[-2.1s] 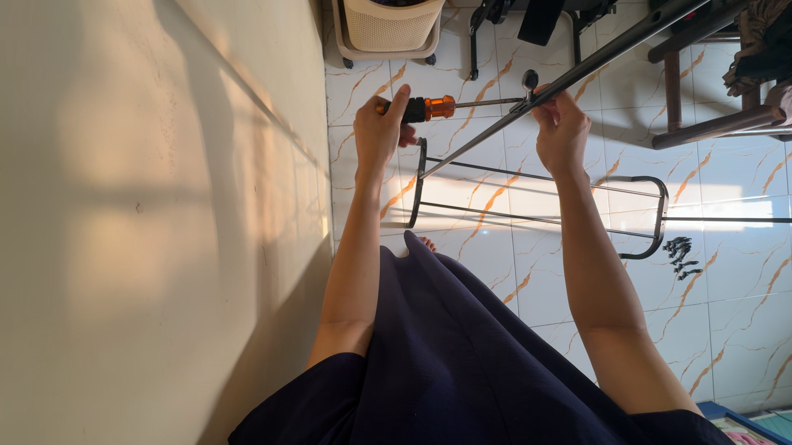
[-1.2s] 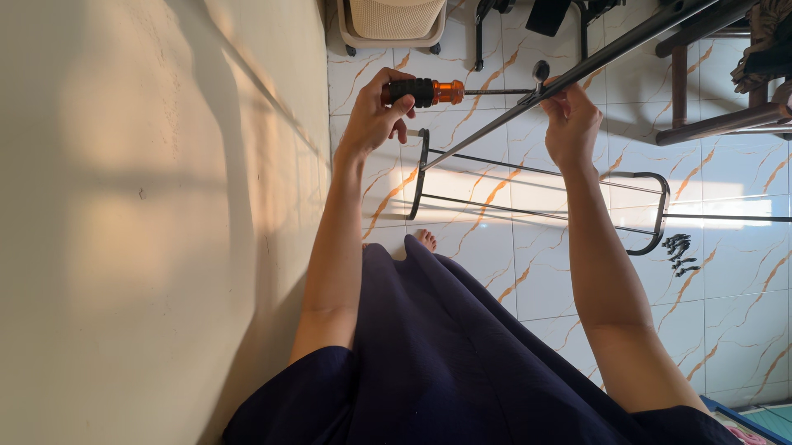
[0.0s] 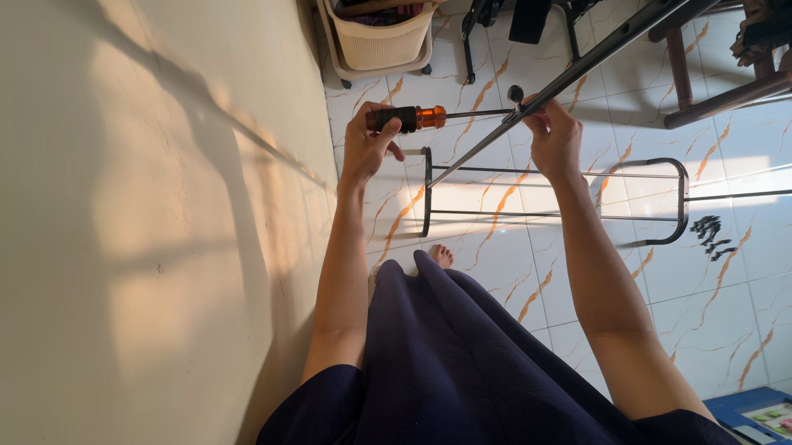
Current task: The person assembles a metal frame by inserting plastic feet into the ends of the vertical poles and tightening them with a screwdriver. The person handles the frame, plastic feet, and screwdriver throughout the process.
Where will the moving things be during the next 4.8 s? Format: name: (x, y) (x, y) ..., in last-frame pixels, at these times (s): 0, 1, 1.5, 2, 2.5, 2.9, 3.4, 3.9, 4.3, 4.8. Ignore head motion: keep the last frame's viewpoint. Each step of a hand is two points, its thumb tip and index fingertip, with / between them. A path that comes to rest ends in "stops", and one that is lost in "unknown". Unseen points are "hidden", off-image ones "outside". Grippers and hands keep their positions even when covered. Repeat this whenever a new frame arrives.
orange and black screwdriver: (428, 117) (434, 127) (419, 114) (414, 64) (400, 71) (401, 69) (404, 68) (404, 76) (408, 71) (410, 69)
left hand: (399, 117)/(393, 114) (409, 127)/(403, 123) (391, 117)/(384, 87) (380, 52)/(375, 35) (348, 91)/(354, 54) (359, 60)/(359, 44) (377, 80)/(357, 46) (358, 96)/(341, 50) (362, 61)/(362, 48) (374, 81)/(363, 46)
right hand: (525, 116)/(526, 101) (527, 127)/(528, 114) (524, 127)/(524, 115) (516, 91)/(519, 74) (509, 92)/(514, 77) (509, 93)/(514, 80) (513, 91)/(518, 76) (512, 92)/(518, 80) (515, 92)/(519, 78) (518, 89)/(524, 74)

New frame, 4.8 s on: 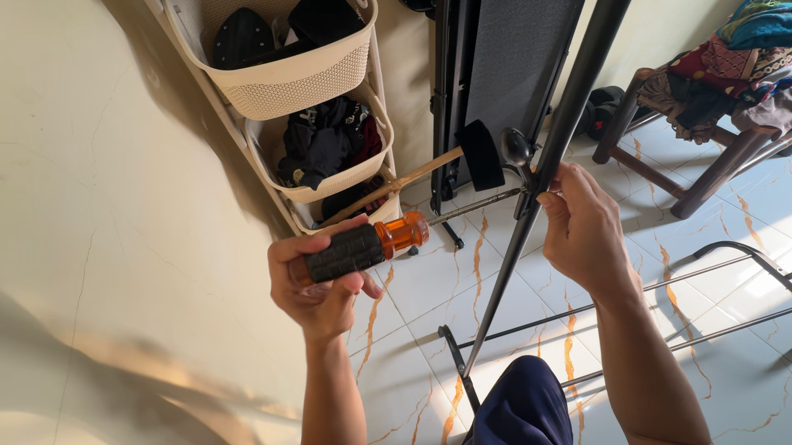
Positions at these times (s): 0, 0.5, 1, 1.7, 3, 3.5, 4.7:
left hand: (354, 275)/(318, 237) (363, 287)/(325, 239) (351, 289)/(310, 242) (369, 282)/(319, 241) (342, 301)/(318, 257) (350, 290)/(314, 254) (334, 244)/(327, 235)

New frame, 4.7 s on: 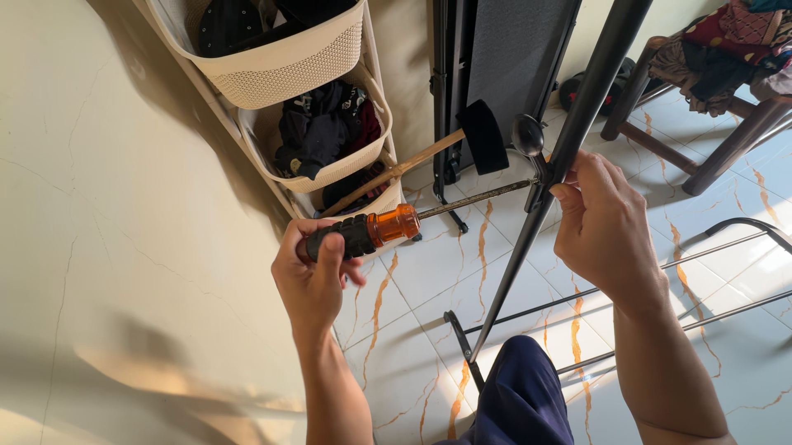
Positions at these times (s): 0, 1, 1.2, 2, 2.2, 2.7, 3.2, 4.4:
orange and black screwdriver: (392, 225) (396, 227) (403, 233) (387, 223) (404, 209) (407, 191) (406, 201) (394, 241)
left hand: (340, 229)/(333, 220) (357, 256)/(324, 228) (377, 276)/(331, 230) (382, 262)/(341, 218) (378, 217)/(354, 201) (358, 192)/(346, 192) (376, 211)/(345, 202) (371, 287)/(318, 225)
right hand: (558, 178)/(555, 161) (565, 172)/(563, 155) (572, 165)/(570, 151) (578, 149)/(578, 145) (584, 149)/(578, 143) (584, 146)/(577, 140) (579, 147)/(574, 144) (570, 198)/(573, 168)

